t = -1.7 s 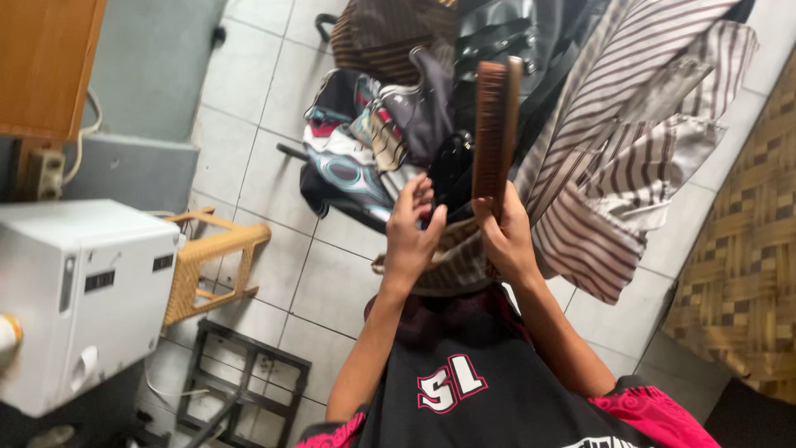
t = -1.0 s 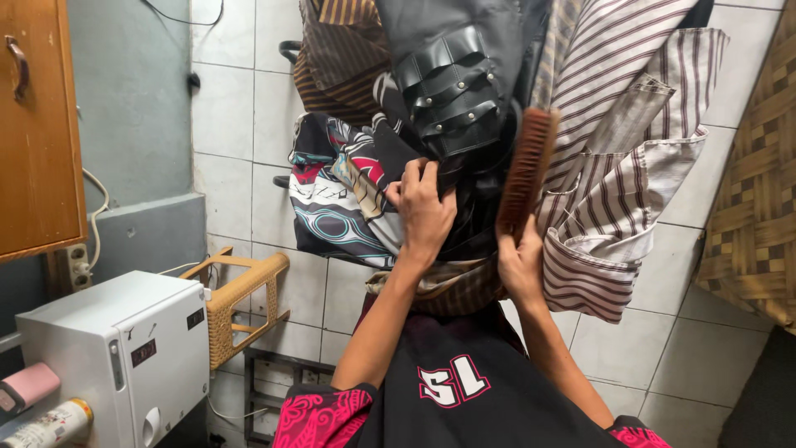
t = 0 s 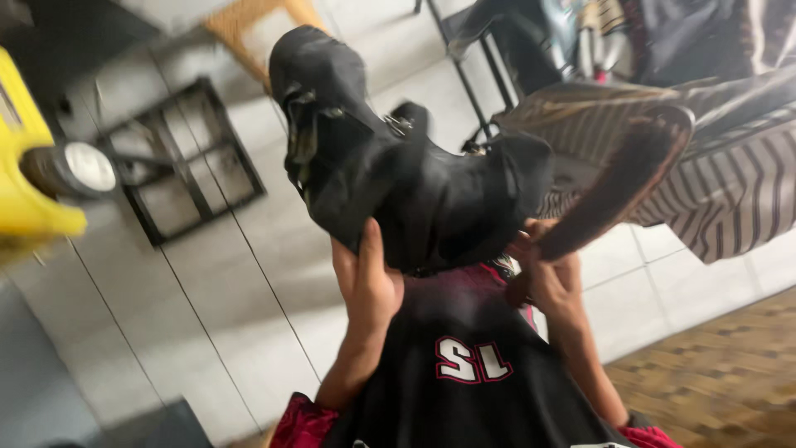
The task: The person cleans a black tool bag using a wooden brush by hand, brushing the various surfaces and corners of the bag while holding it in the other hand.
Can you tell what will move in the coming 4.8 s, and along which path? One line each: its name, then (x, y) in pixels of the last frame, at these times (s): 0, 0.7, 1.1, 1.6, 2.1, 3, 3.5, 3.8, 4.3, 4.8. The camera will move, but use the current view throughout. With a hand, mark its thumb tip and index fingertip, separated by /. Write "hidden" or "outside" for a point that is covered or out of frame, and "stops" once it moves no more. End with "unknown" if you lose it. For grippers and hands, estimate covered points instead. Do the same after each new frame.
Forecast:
wooden brush: (609, 190) (612, 152) (544, 204) (515, 218) (500, 204) (455, 316) (511, 248) (509, 240) (538, 220) (538, 260)
black leather tool bag: (398, 180) (546, 221) (536, 268) (442, 283) (422, 292) (465, 274) (395, 265) (410, 279) (435, 306) (397, 372)
left hand: (371, 226)/(357, 190) (562, 273)/(548, 238) (529, 272)/(507, 252) (495, 296)/(466, 258) (418, 295)/(397, 279) (459, 279)/(451, 266) (434, 270)/(429, 259) (386, 263)/(380, 246) (453, 286)/(448, 268) (410, 336)/(405, 320)
right hand: (536, 247)/(535, 229) (587, 208)/(581, 210) (562, 264)/(562, 265) (513, 267)/(516, 236) (509, 270)/(512, 253) (493, 322)/(484, 308) (528, 290)/(525, 261) (528, 285)/(523, 263) (564, 292)/(541, 284) (561, 274)/(549, 261)

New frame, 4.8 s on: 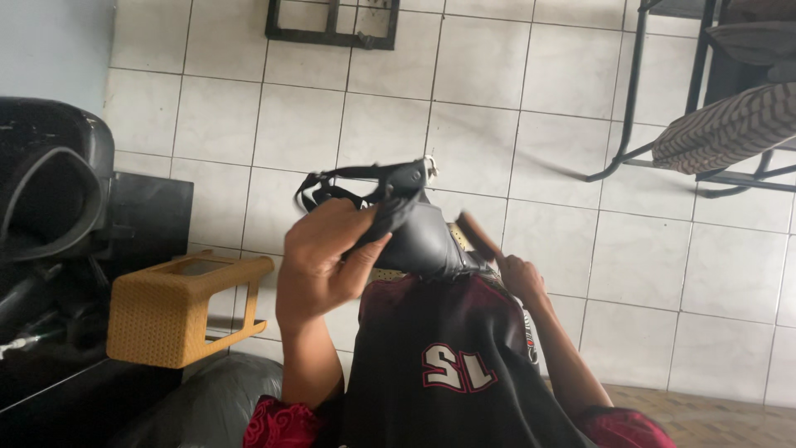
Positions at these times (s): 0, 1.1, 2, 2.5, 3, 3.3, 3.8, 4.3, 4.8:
wooden brush: (480, 241) (431, 218) (454, 209) (464, 217) (450, 193) (435, 187) (423, 177) (459, 259) (409, 145)
black leather tool bag: (408, 227) (397, 227) (403, 223) (397, 214) (378, 215) (372, 216) (346, 221) (337, 206) (334, 190)
left hand: (390, 230)/(394, 210) (397, 229)/(394, 225) (378, 239)/(389, 215) (437, 286)/(438, 221) (433, 297)/(378, 177) (438, 282)/(353, 169) (395, 267)/(291, 187) (371, 237)/(267, 179) (392, 265)/(267, 199)
right hand: (496, 259)/(489, 246) (471, 258)/(462, 276) (469, 260)/(480, 241) (497, 266)/(482, 281) (479, 229)/(475, 245) (472, 246)/(468, 251) (457, 243)/(462, 228) (467, 266)/(474, 269) (459, 235)/(459, 226)

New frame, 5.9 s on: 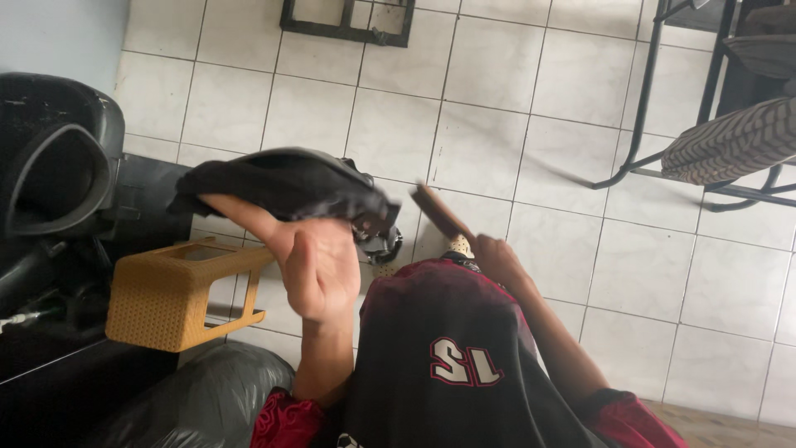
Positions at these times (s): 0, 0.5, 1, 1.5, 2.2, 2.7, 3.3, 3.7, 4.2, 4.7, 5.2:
wooden brush: (443, 217) (421, 218) (427, 207) (458, 199) (461, 214) (470, 241) (457, 214) (465, 207) (475, 248) (471, 238) (471, 194)
black leather tool bag: (298, 189) (349, 197) (367, 196) (388, 221) (408, 247) (425, 259) (426, 269) (426, 279) (428, 288) (422, 281) (426, 281)
left hand: (312, 245)/(221, 176) (358, 209)/(278, 162) (400, 224)/(367, 158) (385, 242)/(361, 171) (405, 292)/(412, 221) (418, 320)/(444, 250) (416, 329)/(448, 265) (415, 333)/(449, 276) (405, 338)/(442, 280) (411, 339)/(447, 273) (403, 329)/(433, 262)
right hand: (473, 236)/(480, 250) (438, 252)/(441, 249) (471, 251)/(465, 248) (488, 247)/(486, 246) (491, 248)/(495, 249) (484, 251)/(489, 263) (494, 245)/(486, 260) (499, 242)/(504, 259) (482, 252)/(502, 262) (508, 258)/(494, 272) (505, 237)/(508, 257)

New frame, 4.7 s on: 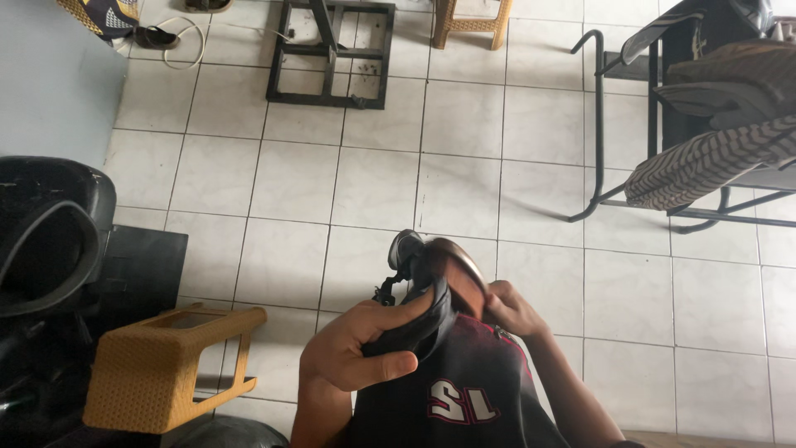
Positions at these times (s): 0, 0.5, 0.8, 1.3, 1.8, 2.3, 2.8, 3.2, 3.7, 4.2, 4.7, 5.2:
wooden brush: (458, 276) (453, 237) (445, 256) (449, 231) (448, 298) (414, 238) (416, 230) (439, 287) (417, 238) (423, 249) (423, 269) (403, 237)
black leather tool bag: (414, 305) (418, 306) (407, 290) (398, 287) (378, 279) (375, 273) (368, 275) (372, 276) (362, 270) (343, 261) (341, 266) (323, 279)
left hand: (410, 361)/(436, 296) (401, 355)/(423, 288) (403, 347)/(421, 278) (396, 297)/(397, 239) (356, 269)/(351, 216) (359, 262)/(339, 218) (352, 262)/(315, 226) (373, 270)/(329, 229) (376, 274)/(334, 238) (355, 263)/(308, 238) (350, 270)/(297, 245) (339, 268)/(283, 252)
right hand: (494, 291)/(484, 307) (489, 273)/(495, 294) (476, 291)/(479, 307) (485, 275)/(483, 303) (465, 303)/(480, 318) (450, 289)/(445, 292) (455, 293)/(458, 289) (459, 278)/(467, 278) (449, 249)/(455, 252) (433, 238)/(440, 243) (423, 248)/(428, 255) (421, 256)/(426, 264)

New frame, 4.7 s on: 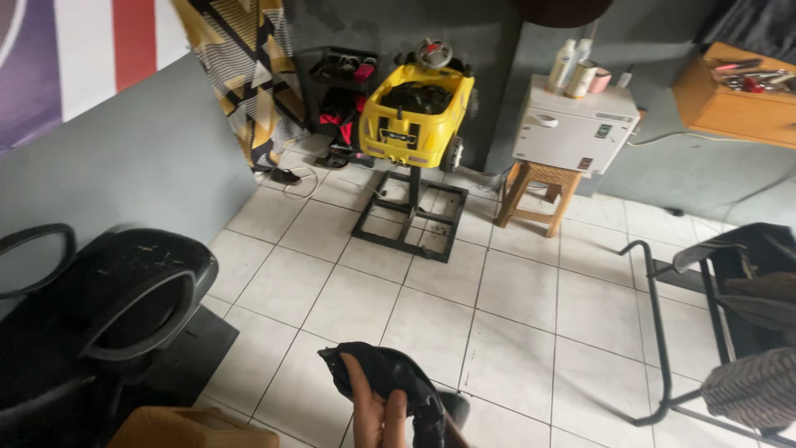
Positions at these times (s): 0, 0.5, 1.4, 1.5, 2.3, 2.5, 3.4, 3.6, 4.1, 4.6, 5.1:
wooden brush: (453, 429) (436, 387) (437, 336) (445, 361) (434, 441) (434, 356) (435, 372) (431, 378) (467, 359) (456, 437) (428, 377)
black leather tool bag: (388, 388) (369, 398) (397, 310) (396, 306) (374, 318) (380, 324) (389, 350) (390, 349) (400, 356) (398, 379) (394, 370)
left hand: (398, 392)/(351, 360) (387, 387)/(338, 364) (403, 330)/(344, 301) (400, 321)/(342, 294) (380, 336)/(320, 298) (381, 341)/(333, 298) (399, 358)/(382, 311) (388, 361)/(377, 312) (398, 378)/(397, 327) (381, 399)/(407, 354) (368, 383)/(400, 339)
right hand: (455, 404)/(459, 414) (452, 413)/(455, 424) (465, 388)/(459, 381) (467, 396)/(466, 395) (445, 433)/(446, 444) (464, 414)/(457, 425) (463, 430)/outside (452, 435)/(452, 432) (486, 419)/outside outside (463, 418)/(469, 446)

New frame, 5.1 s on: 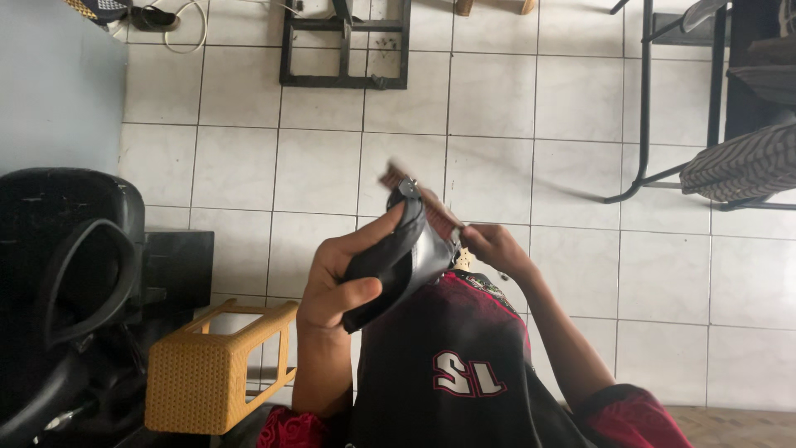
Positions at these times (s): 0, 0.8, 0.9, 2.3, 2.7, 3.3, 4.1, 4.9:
wooden brush: (427, 205) (406, 215) (461, 240) (455, 246) (408, 205) (403, 198) (428, 190) (440, 178)
black leather tool bag: (400, 259) (403, 270) (395, 283) (345, 239) (340, 232) (354, 239) (356, 220) (387, 211)
left hand: (375, 286)/(396, 215) (365, 323)/(407, 256) (349, 328)/(389, 261) (295, 273)/(296, 191) (308, 249)/(287, 214) (332, 254)/(281, 216) (370, 241)/(357, 214) (436, 255)/(404, 190)
right hand: (469, 237)/(476, 255) (450, 237)/(458, 247) (468, 244)/(488, 245) (463, 241)/(484, 256) (447, 257)/(448, 262) (453, 249)/(455, 271) (464, 247)/(455, 259) (461, 250)/(455, 237)

